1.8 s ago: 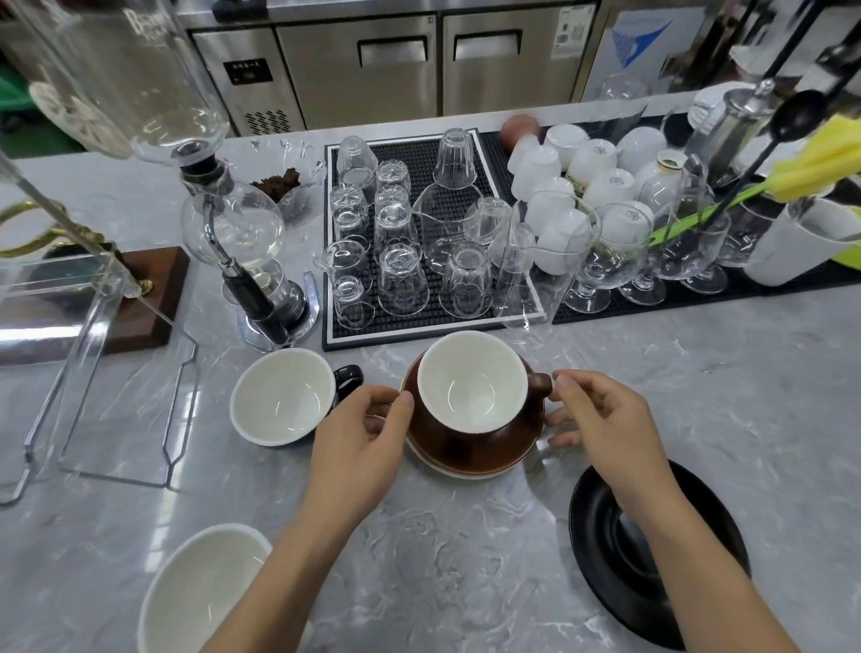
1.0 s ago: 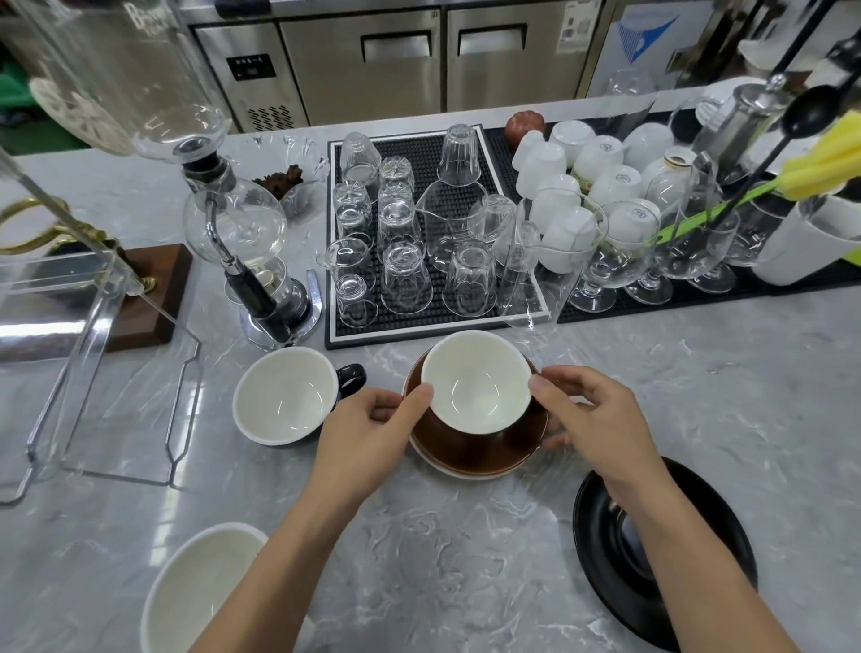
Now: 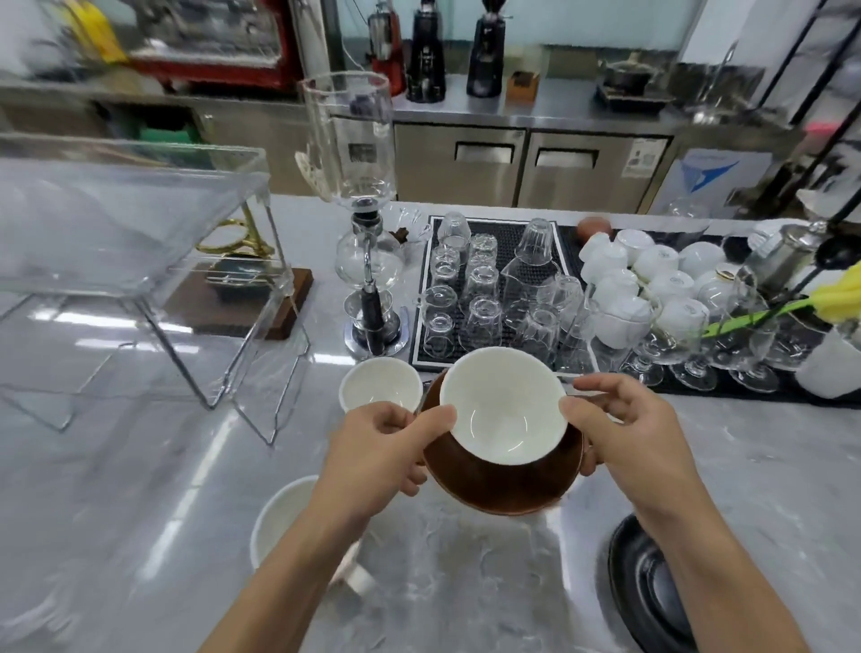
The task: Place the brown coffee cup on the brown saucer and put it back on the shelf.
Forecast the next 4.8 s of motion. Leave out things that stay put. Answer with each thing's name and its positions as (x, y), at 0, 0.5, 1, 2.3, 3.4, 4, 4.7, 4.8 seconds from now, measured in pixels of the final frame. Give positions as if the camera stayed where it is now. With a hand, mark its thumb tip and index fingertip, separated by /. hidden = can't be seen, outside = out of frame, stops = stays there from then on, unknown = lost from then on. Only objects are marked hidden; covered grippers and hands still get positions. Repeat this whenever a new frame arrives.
brown coffee cup: (503, 407) (340, 441) (137, 484) outside (3, 136) outside stops
brown saucer: (500, 442) (340, 475) (140, 523) outside (33, 180) (17, 178) stops
left hand: (450, 413)/(427, 439) (254, 474)/(252, 485) outside/(33, 535) outside outside outside outside outside
right hand: (562, 397)/(570, 381) (399, 425)/(404, 403) (189, 471)/(217, 442) outside outside/(57, 132) outside/(45, 139) outside/(57, 130) outside/(70, 112)

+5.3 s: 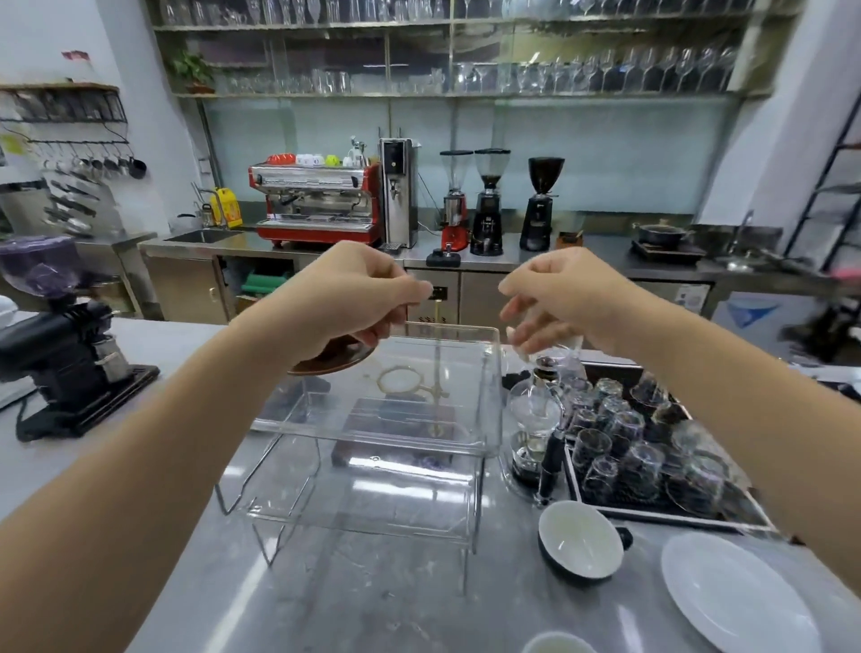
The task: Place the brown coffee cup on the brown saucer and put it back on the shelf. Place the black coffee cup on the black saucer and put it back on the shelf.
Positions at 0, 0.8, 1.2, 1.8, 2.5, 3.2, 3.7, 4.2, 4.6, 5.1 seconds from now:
black coffee cup: (581, 543) (581, 543) (581, 543) (581, 543) (578, 542) (660, 547) outside outside outside outside
left hand: (428, 285)/(415, 307) (636, 448)/(629, 466) (587, 509)/(593, 518) (547, 501)/(558, 513) (526, 491)/(558, 518) (599, 482)/(631, 515) (783, 558)/(818, 602) outside outside outside
right hand: (501, 291)/(501, 302) (681, 444)/(677, 449) (655, 502)/(652, 507) (631, 510)/(624, 518) (625, 500)/(596, 521) (728, 503)/(678, 531) outside outside outside outside

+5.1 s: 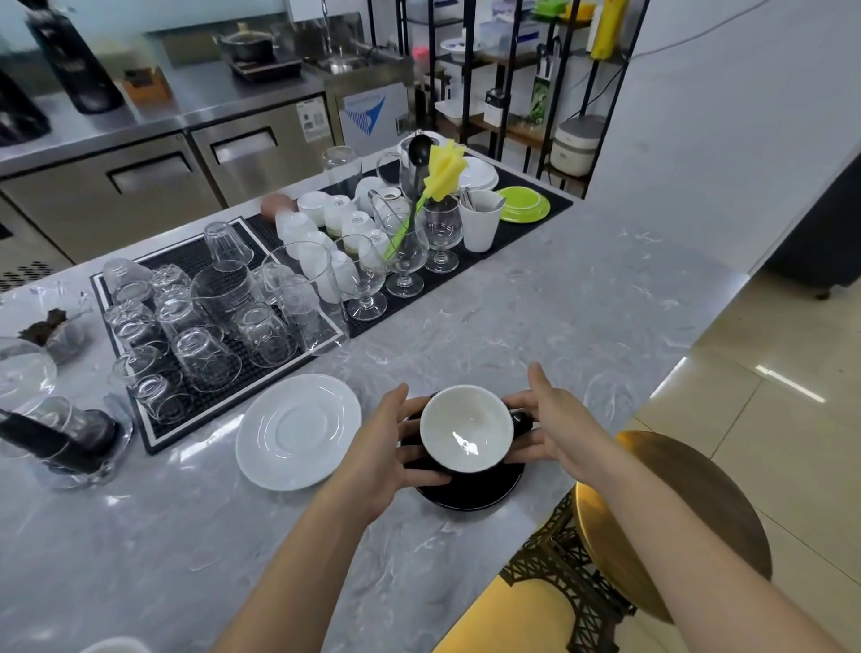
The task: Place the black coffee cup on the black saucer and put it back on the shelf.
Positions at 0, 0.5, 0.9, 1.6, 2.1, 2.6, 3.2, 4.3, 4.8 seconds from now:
black coffee cup: (467, 429) (465, 431) (467, 431) (467, 432) (466, 431) (467, 433) (452, 421) outside hidden
black saucer: (467, 460) (467, 460) (467, 460) (467, 460) (466, 455) (466, 455) (452, 441) outside hidden
left hand: (408, 391)/(442, 407) (419, 431)/(441, 406) (422, 429)/(435, 406) (392, 436)/(403, 450) (431, 439)/(416, 442) (432, 443)/(417, 445) (414, 437)/(401, 439) outside unknown
right hand: (527, 367)/(492, 407) (505, 413)/(496, 412) (506, 414)/(500, 414) (519, 409)/(519, 420) (500, 425)/(502, 425) (501, 425)/(502, 424) (487, 409)/(492, 402) (16, 277)/(27, 233) unknown

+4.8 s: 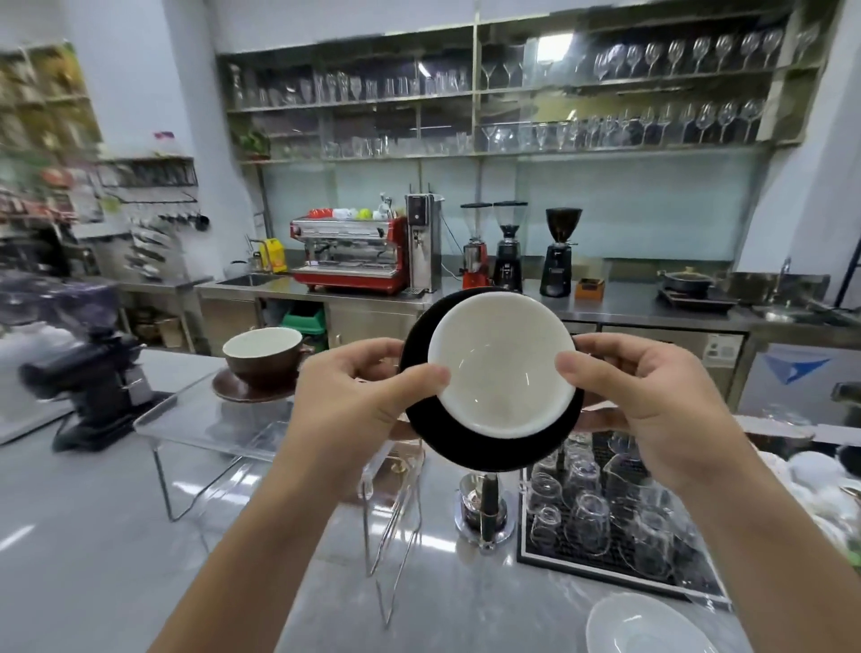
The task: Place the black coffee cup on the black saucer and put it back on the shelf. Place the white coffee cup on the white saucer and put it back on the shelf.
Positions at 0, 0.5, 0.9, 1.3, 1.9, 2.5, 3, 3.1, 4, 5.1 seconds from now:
black coffee cup: (502, 365) (362, 338) (341, 353) (343, 372) (346, 389) (350, 395) (347, 387) stops
black saucer: (491, 381) (350, 355) (333, 376) (340, 405) (343, 422) (347, 424) (344, 416) stops
left hand: (442, 378)/(431, 357) (291, 350)/(286, 331) (278, 363)/(271, 358) (287, 374)/(281, 378) (292, 382)/(281, 395) (294, 377)/(281, 401) (285, 364)/(259, 383) (287, 367)/(264, 378) (351, 604)/(353, 539) outside/(430, 648)
right hand: (565, 368)/(555, 347) (396, 332)/(406, 320) (358, 345)/(368, 349) (352, 352)/(371, 377) (359, 365)/(384, 393) (364, 367)/(392, 394) (363, 358)/(384, 360) (368, 358)/(390, 352) (382, 607)/(411, 513) outside

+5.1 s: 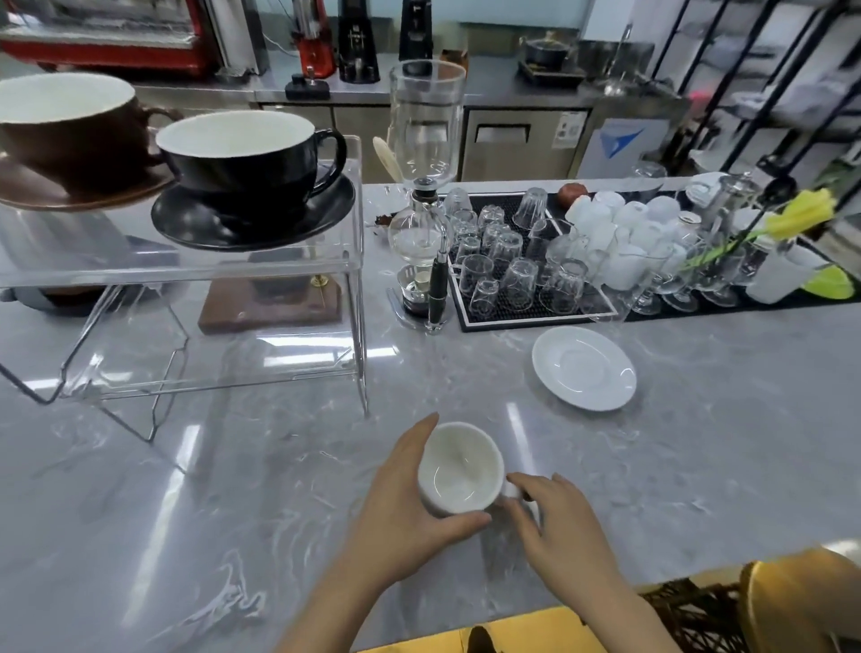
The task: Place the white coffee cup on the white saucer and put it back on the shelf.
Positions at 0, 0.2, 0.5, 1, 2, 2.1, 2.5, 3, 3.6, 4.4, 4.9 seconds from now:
white coffee cup: (460, 469) (458, 466) (455, 469) (456, 471) (547, 409) (561, 397) (600, 346) (599, 336) (595, 344) (590, 351) (588, 353)
left hand: (491, 520)/(439, 411) (481, 497)/(441, 416) (392, 429)/(435, 421) (371, 430)/(431, 435) (474, 369)/(514, 377) (494, 358)/(529, 366) (548, 300)/(567, 316) (548, 290)/(570, 310) (546, 304)/(570, 318) (559, 345)/(572, 325) (544, 330)/(555, 329)
right hand: (501, 492)/(489, 480) (507, 487)/(493, 484) (509, 489)/(493, 484) (512, 491)/(499, 493) (592, 437)/(585, 440) (605, 424)/(598, 427) (639, 371)/(636, 371) (637, 355)/(635, 355) (636, 361)/(635, 364) (635, 363)/(634, 364) (641, 355)/(637, 360)

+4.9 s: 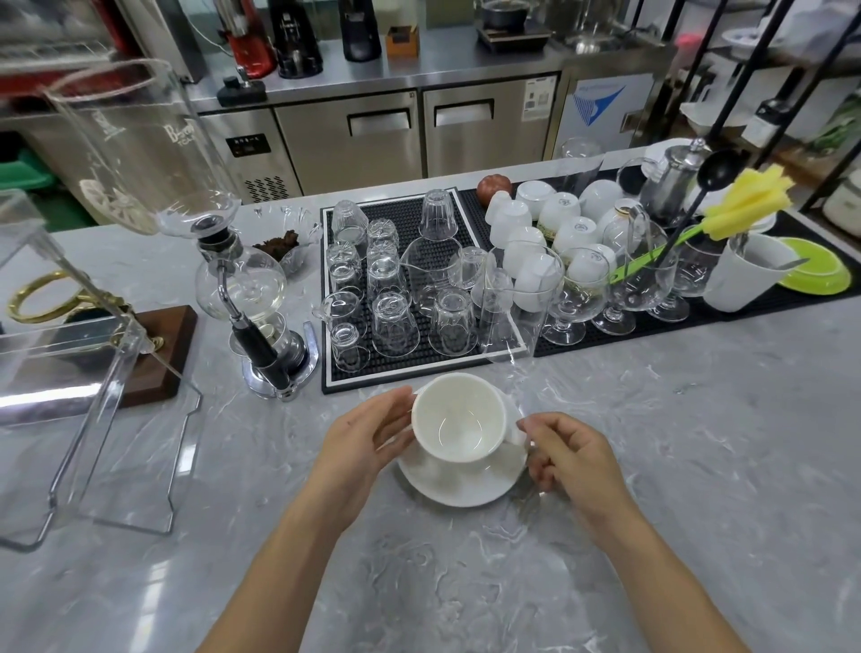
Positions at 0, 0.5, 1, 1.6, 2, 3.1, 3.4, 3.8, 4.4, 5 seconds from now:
white coffee cup: (460, 420) (461, 421) (461, 421) (462, 421) (461, 422) (430, 458) (401, 485) (293, 553) outside outside
white saucer: (461, 448) (461, 448) (461, 444) (461, 444) (461, 445) (428, 486) (398, 513) (285, 589) outside outside
left hand: (393, 400)/(414, 393) (357, 416)/(384, 422) (370, 393)/(410, 432) (425, 405)/(411, 441) (427, 420)/(407, 438) (385, 469)/(366, 488) (352, 503)/(327, 520) (230, 590)/(193, 622) outside outside
right hand: (524, 423)/(519, 430) (572, 393)/(537, 414) (571, 368)/(508, 414) (507, 391)/(504, 421) (497, 403)/(497, 413) (464, 448)/(484, 459) (437, 473)/(460, 476) (320, 539)/(356, 527) outside outside

